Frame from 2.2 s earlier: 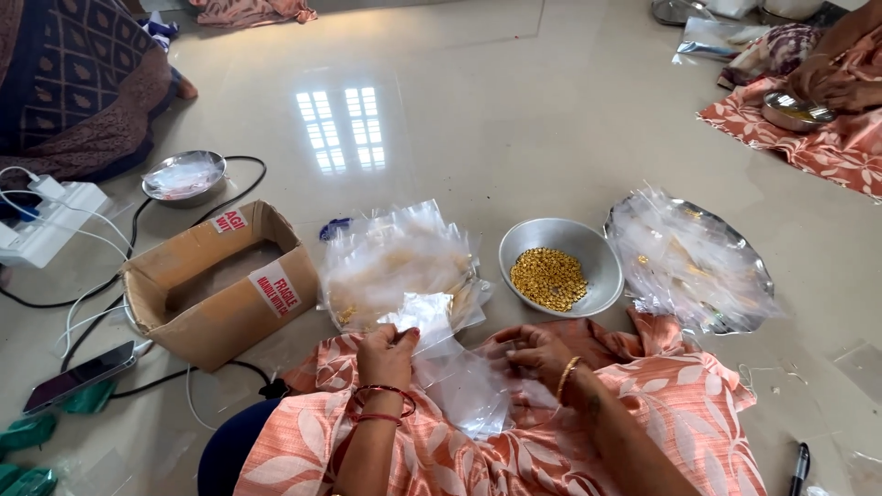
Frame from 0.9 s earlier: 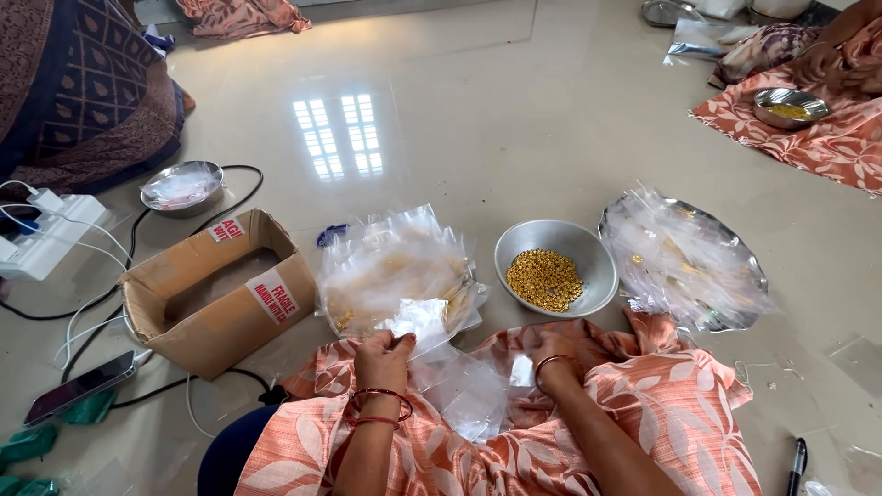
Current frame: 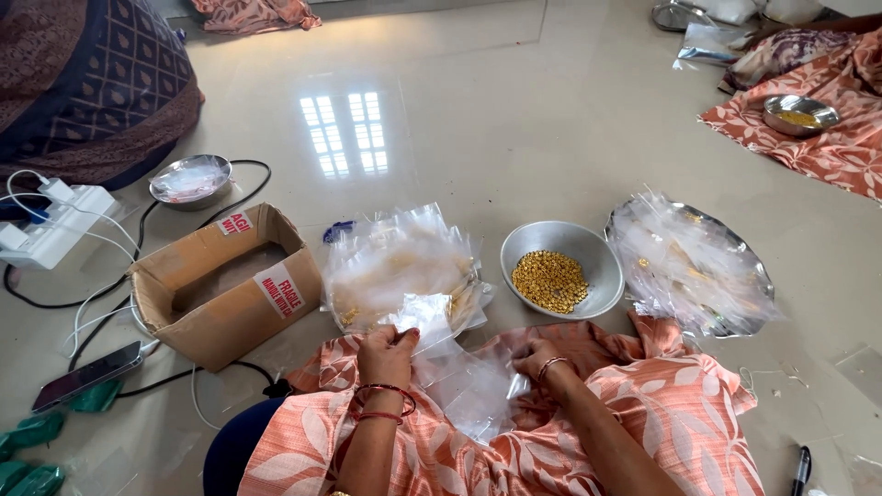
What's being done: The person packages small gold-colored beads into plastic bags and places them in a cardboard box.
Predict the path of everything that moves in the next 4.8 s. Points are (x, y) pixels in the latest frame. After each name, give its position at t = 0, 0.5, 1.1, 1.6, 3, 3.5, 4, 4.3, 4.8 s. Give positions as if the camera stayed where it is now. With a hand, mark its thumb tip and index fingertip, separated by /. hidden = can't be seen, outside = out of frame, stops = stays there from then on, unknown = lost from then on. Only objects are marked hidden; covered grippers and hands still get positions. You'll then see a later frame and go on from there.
stack of clear plastic bags: (423, 320) (295, 307) (256, 322) (268, 269) (486, 335) (478, 357) (516, 320) (468, 368) (482, 356)
small clear plastic bag: (518, 383) (455, 255) (235, 265) hidden hidden hidden hidden hidden hidden
left hand: (416, 332)/(408, 341) (292, 317)/(296, 321) (245, 334)/(254, 336) (267, 329)/(280, 319) (433, 345)/(432, 342) (451, 352)/(452, 349) (437, 379)/(429, 361) (434, 344)/(436, 348) (185, 254)/(173, 268)
right hand: (513, 369)/(515, 360) (435, 270)/(437, 264) (239, 231)/(251, 240) (269, 243)/(283, 250) (515, 308)/(507, 309) (488, 328)/(495, 333) (532, 299)/(530, 302) (478, 333)/(477, 336) (482, 369)/(490, 354)

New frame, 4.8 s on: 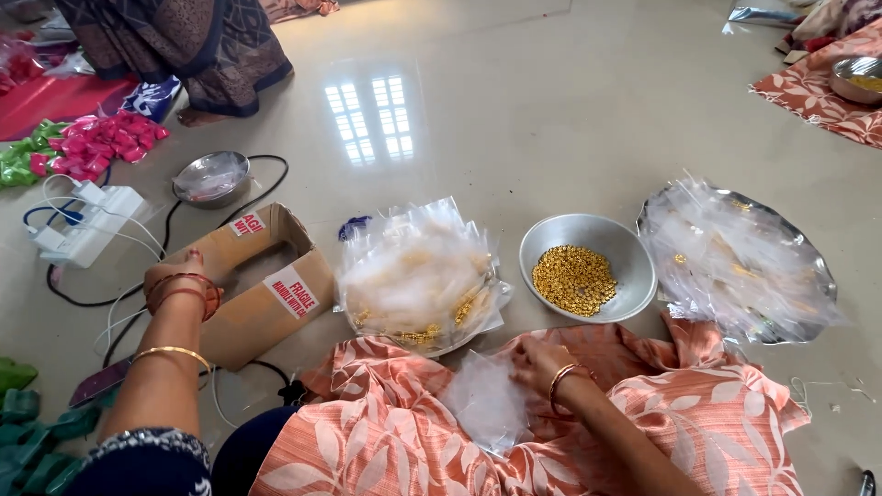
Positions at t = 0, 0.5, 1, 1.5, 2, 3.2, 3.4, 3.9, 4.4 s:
stack of clear plastic bags: (512, 352) (526, 342) (537, 333) (531, 318) (547, 361) (497, 350) (488, 352) (474, 341) (498, 341)
loose bunch of clear plastic bags: (487, 401) (487, 401) (497, 392) (507, 395) (506, 404) stops
left hand: (227, 247)/(217, 259) (447, 324)/(439, 332) (481, 382)/(458, 361) (489, 394)/(484, 383) (322, 261)/(319, 261) (472, 339)/(474, 346) (472, 348)/(472, 340) (452, 336)/(453, 323) (469, 334)/(477, 332)
right hand: (512, 366)/(520, 350) (527, 356)/(530, 349) (559, 322)/(559, 321) (554, 317)/(554, 318) (555, 338)/(557, 335) (526, 333)/(525, 330) (523, 339)/(523, 331) (552, 308)/(549, 305) (525, 326)/(523, 319)

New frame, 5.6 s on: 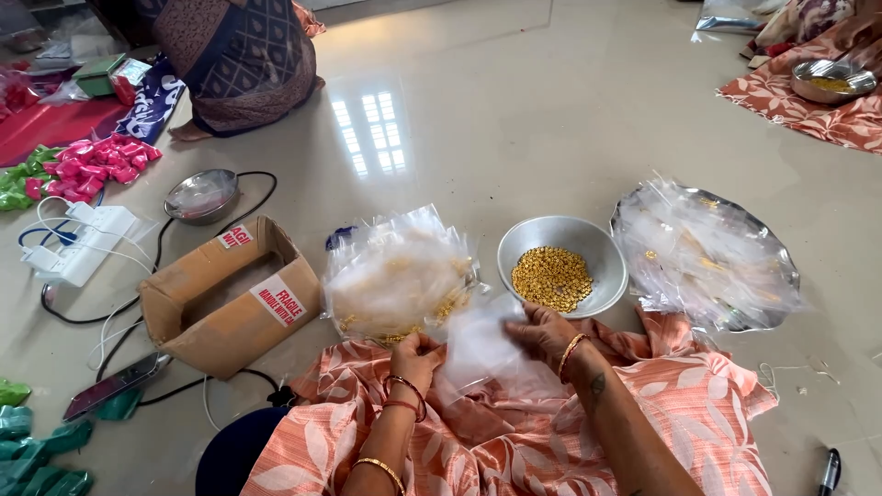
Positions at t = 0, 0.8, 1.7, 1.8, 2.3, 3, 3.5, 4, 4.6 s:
stack of clear plastic bags: (482, 342) (518, 320) (513, 321) (512, 328) (510, 305) (474, 343) (430, 359) (472, 360) (459, 350)
left hand: (448, 347)/(440, 348) (426, 339)/(429, 337) (343, 277)/(347, 278) (429, 305)/(424, 297) (457, 365)/(454, 371) (446, 345)/(453, 340) (406, 361)/(404, 357) (444, 336)/(450, 357) (443, 351)/(445, 351)
right hand: (511, 323)/(507, 313) (532, 311)/(524, 301) (526, 313)/(524, 313) (521, 318)/(522, 318) (528, 302)/(521, 298) (507, 320)/(510, 327) (532, 306)/(530, 303) (490, 335)/(493, 326) (504, 330)/(505, 324)

